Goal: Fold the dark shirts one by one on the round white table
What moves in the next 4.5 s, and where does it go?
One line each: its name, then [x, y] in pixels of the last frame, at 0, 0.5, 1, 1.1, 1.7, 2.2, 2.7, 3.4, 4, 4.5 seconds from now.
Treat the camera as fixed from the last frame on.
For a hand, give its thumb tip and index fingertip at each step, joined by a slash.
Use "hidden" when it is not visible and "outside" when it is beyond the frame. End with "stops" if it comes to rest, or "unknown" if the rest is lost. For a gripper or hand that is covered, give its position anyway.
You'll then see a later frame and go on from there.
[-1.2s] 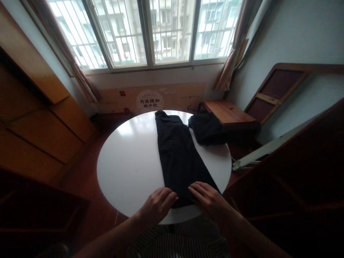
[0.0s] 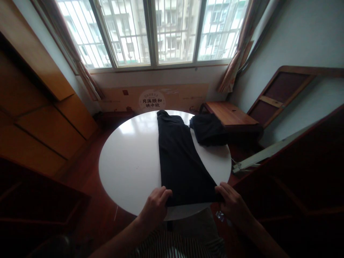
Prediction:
black garment: [182, 159] [176, 161] [176, 161] [176, 162] [177, 168] [178, 169] [178, 170] [177, 170] [176, 167] [176, 164]
left hand: [158, 207]/[171, 197] [146, 204]/[150, 205] [145, 210]/[153, 206] [147, 211]/[154, 208] [154, 131]/[154, 134] [161, 125]/[159, 128] [161, 126]/[159, 129] [160, 129]/[160, 129] [167, 129]/[167, 125] [172, 128]/[171, 124]
right hand: [224, 197]/[213, 193] [212, 205]/[199, 189] [214, 205]/[197, 190] [208, 203]/[198, 189] [153, 149]/[154, 143] unknown

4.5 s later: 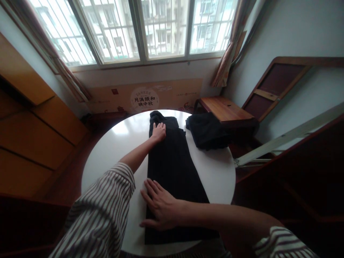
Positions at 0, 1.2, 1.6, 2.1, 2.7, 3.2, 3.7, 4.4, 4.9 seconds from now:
black garment: [173, 174] [176, 178] [176, 177] [173, 176] [172, 174] [172, 176] [173, 177] [168, 194] [166, 145]
left hand: [166, 131]/[166, 125] [161, 134]/[162, 129] [162, 134]/[162, 130] [164, 137]/[164, 132] [155, 247]/[165, 226] [147, 243]/[156, 236] [146, 231]/[158, 232] outside [147, 118]/[148, 119]
right hand: [140, 226]/[139, 190] [158, 161]/[158, 150] [154, 183]/[152, 166] [165, 252]/[150, 209] [199, 235]/[184, 228] [203, 238]/[192, 237] [220, 220]/[200, 216] [247, 254]/[221, 249] [181, 119]/[180, 121]

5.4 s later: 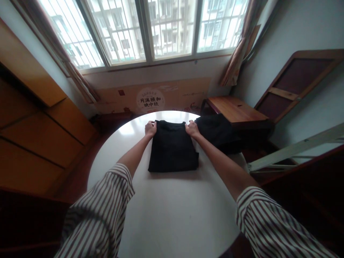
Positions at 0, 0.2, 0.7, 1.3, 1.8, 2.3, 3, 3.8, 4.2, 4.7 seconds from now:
black garment: [173, 148] [173, 149] [172, 149] [172, 152] [174, 180] [174, 179] [174, 187] [174, 195] [175, 191] [179, 201]
left hand: [156, 122]/[154, 122] [167, 131]/[169, 126] [171, 142]/[173, 138] [152, 175]/[162, 172] [150, 182]/[151, 173] [156, 165]/[154, 168] [149, 186]/[149, 161] [150, 225]/[148, 206] [153, 185]/[145, 174] [151, 199]/[144, 181]
right hand: [180, 122]/[183, 120] [174, 139]/[175, 131] [189, 177]/[188, 160] [199, 174]/[189, 171] [199, 173]/[198, 171] [182, 166]/[191, 165] [194, 176]/[188, 156] [204, 218]/[201, 202] [190, 183]/[193, 164] [204, 198]/[201, 178]

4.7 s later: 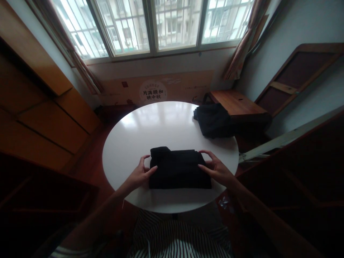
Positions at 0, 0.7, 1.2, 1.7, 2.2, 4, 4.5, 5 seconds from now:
black garment: [179, 169] [179, 169] [179, 170] [162, 163] [167, 161] [212, 118] [214, 119] [213, 116]
left hand: [157, 166]/[150, 156] [166, 151]/[165, 147] [168, 163]/[169, 155] [156, 161]/[156, 160] [165, 154]/[165, 144] [209, 125]/[200, 117] [217, 144]/[224, 142] [161, 140]/[165, 140]
right hand: [199, 165]/[198, 153] [186, 157]/[186, 149] [184, 159]/[185, 154] [184, 145]/[188, 149] [179, 151]/[177, 147] [198, 107]/[199, 103] [202, 110]/[202, 106] [174, 140]/[173, 140]

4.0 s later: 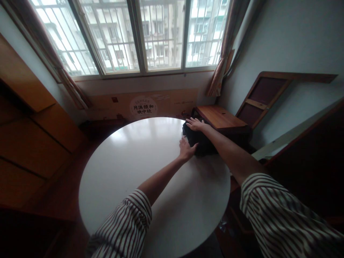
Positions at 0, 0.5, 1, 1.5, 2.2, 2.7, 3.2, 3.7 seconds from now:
left hand: [198, 142]/[189, 134] [207, 163]/[214, 159] [150, 161]/[154, 161] [150, 161]/[154, 162] [157, 175]/[155, 157] stops
right hand: [186, 123]/[187, 119] [190, 127]/[190, 123] [164, 161]/[163, 160] [170, 157]/[169, 160] [164, 177]/[163, 155] stops

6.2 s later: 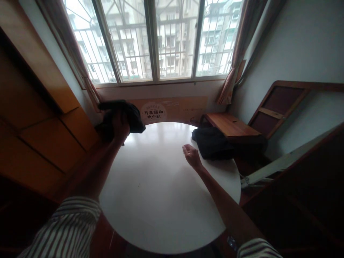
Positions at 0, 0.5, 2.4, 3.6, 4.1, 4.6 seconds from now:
black shirt: [212, 141] [212, 141] hidden [164, 133] [164, 133] hidden
navy blue garment: hidden hidden [215, 142] [142, 153] stops
gray-blue striped garment: hidden hidden hidden [212, 144] [180, 160] [162, 122]
right hand: [184, 146]/[182, 148] [203, 144]/[201, 147] [205, 150]/[207, 149] [202, 147]/[204, 149] [185, 152]/[183, 157] [194, 141]/[192, 145]

